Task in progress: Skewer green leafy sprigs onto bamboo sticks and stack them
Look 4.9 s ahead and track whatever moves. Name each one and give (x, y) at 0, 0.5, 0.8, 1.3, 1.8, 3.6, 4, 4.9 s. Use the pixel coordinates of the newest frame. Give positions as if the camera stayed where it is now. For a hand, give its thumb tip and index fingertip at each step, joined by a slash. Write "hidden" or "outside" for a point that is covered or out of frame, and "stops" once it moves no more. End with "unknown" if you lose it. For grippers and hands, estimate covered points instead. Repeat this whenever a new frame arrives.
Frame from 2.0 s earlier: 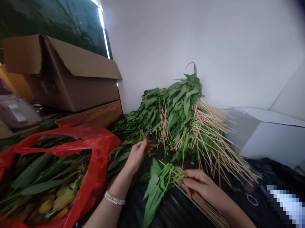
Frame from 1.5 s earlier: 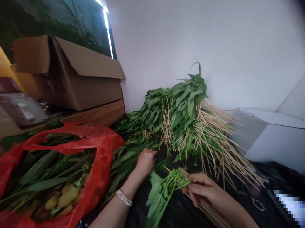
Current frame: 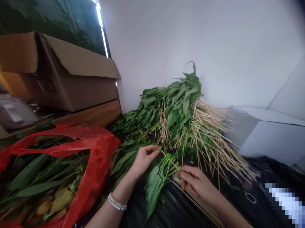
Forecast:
bamboo skewer loaded with leafy sprigs: (172, 162) (172, 162) (172, 162) (172, 163) (172, 164) (175, 136) (172, 102) (191, 88)
green leafy sprig: (146, 160) (146, 160) (147, 162) (148, 163) (150, 166) (156, 143) (155, 109) hidden
left hand: (162, 151)/(161, 148) (162, 151)/(162, 148) (161, 151)/(163, 149) (160, 152)/(162, 148) (161, 155)/(162, 155) (161, 166)/(163, 163) (161, 167)/(163, 164) (160, 166)/(162, 166)
right hand: (178, 170)/(175, 178) (177, 171)/(174, 178) (177, 171)/(175, 179) (177, 170)/(175, 178) (176, 171)/(175, 179) (204, 154)/(189, 141) (201, 116)/(188, 105) (193, 94)/(196, 91)

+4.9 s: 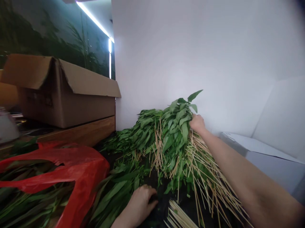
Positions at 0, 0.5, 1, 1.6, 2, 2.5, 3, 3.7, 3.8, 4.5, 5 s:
bamboo skewer loaded with leafy sprigs: (187, 114) (185, 114) (186, 114) (181, 116) (187, 116) stops
thin bamboo skewer: hidden hidden hidden hidden hidden hidden outside (177, 194) (178, 196) (177, 199) (181, 200)
left hand: (155, 202)/(157, 201) (155, 202)/(157, 200) (155, 201)/(157, 199) (155, 201)/(157, 201) (156, 199)/(158, 199) (158, 196)/(159, 195) (159, 196)/(160, 195) (153, 190)/(155, 189) (146, 178)/(149, 175) (138, 181)/(144, 170) (155, 190)/(159, 187)
right hand: (189, 120)/(191, 117) (188, 122)/(190, 118) (196, 122)/(194, 112) (187, 124)/(181, 115) (197, 123)/(189, 117) outside outside/(197, 226) (179, 199)/(172, 190) (181, 202)/(173, 192) (182, 203)/(174, 199) (182, 201)/(176, 200)

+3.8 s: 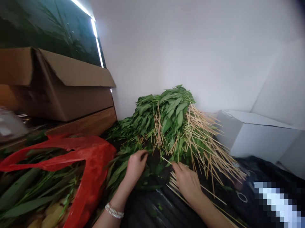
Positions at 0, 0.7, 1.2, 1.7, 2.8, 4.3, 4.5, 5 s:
green leafy sprig: hidden hidden (145, 166) (143, 163) (142, 166) (150, 172) stops
left hand: (147, 155)/(150, 154) (141, 159)/(145, 150) (157, 164)/(160, 162) (153, 160)/(154, 159) (153, 156)/(155, 152) (161, 161)/(161, 160) stops
right hand: (179, 171)/(172, 164) (179, 171)/(173, 169) (180, 170)/(175, 170) (179, 170)/(175, 171) (179, 171)/(172, 166) stops

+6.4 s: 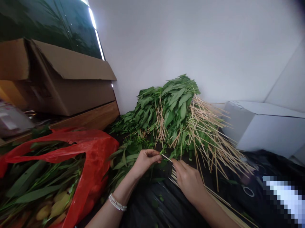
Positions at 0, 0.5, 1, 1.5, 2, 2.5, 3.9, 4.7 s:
thin bamboo skewer: (174, 163) (173, 164) (174, 169) (171, 172) (171, 171) (173, 166) (174, 161) (174, 163)
green leafy sprig: (152, 167) (156, 173) (160, 190) (156, 188) (156, 185) (156, 178) (158, 167) (158, 169)
green leafy sprig: hidden hidden hidden (143, 160) (143, 161) (143, 161) (147, 163) (149, 164)
left hand: (164, 157)/(162, 157) (168, 162)/(168, 163) (158, 154)/(161, 152) (159, 162)/(163, 159) (163, 166)/(166, 164) (163, 162)/(166, 160) (161, 153)/(161, 152) (162, 156)/(162, 155)
right hand: (179, 167)/(171, 160) (176, 167)/(169, 162) (178, 173)/(177, 180) (173, 175)/(173, 180) (173, 173)/(173, 179) (175, 169)/(172, 171) (177, 165)/(172, 160) (177, 166)/(171, 161)

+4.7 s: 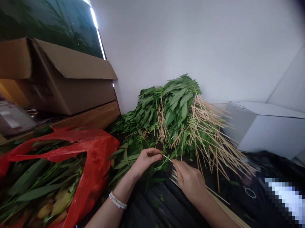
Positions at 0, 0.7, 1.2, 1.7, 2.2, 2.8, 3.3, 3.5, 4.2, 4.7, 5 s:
thin bamboo skewer: (174, 163) (172, 173) (168, 182) (169, 174) (172, 166) (172, 165) stops
green leafy sprig: (159, 168) (156, 174) (150, 189) (152, 182) (156, 174) (157, 171) stops
green leafy sprig: (150, 164) (152, 169) (147, 180) (149, 177) (152, 170) (153, 171) hidden hidden hidden hidden hidden
green leafy sprig: hidden hidden (145, 158) (146, 157) (154, 158) (151, 156) (154, 158) (155, 159) (155, 162) (155, 163) (153, 164)
left hand: (163, 156)/(163, 155) (148, 141)/(156, 149) (158, 157)/(157, 157) (158, 152)/(159, 151) (156, 149)/(158, 146) (149, 143)/(149, 139) (155, 147)/(156, 143) (158, 150)/(159, 146) (161, 153)/(162, 149) (162, 152)/(162, 151) (162, 155)/(161, 154)
right hand: (177, 166)/(171, 161) (174, 176)/(171, 177) (170, 185)/(170, 189) (171, 177)/(170, 182) (174, 170)/(171, 169) (175, 169)/(170, 165) (176, 167)/(171, 162) stops

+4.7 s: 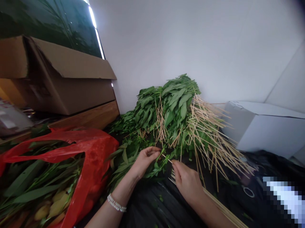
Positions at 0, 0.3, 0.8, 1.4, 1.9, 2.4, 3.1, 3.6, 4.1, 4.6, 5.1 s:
thin bamboo skewer: (173, 164) (173, 165) (172, 164) (170, 166) (163, 182) (164, 180) (171, 165) (173, 162) stops
green leafy sprig: (158, 170) (158, 170) (157, 172) (157, 174) (153, 186) (153, 184) (159, 171) (160, 168) stops
green leafy sprig: (154, 163) (152, 165) (153, 167) (154, 171) (149, 184) (149, 183) (155, 170) (157, 167) stops
green leafy sprig: hidden hidden hidden hidden hidden (146, 161) (147, 166) (146, 167) (147, 167) stops
left hand: (161, 153)/(161, 151) (161, 155)/(161, 155) (164, 157)/(165, 157) (166, 162)/(166, 161) (157, 153)/(160, 150) (156, 161)/(159, 157) (156, 149)/(157, 146) (158, 149)/(157, 149) (158, 151)/(158, 150) (159, 151)/(159, 148) (159, 152)/(157, 151)
right hand: (175, 166)/(170, 163) (176, 167)/(170, 163) (175, 168)/(169, 163) (173, 169)/(168, 165) (166, 185)/(166, 191) (165, 183)/(166, 188) (174, 169)/(168, 165) (178, 167)/(171, 161) stops

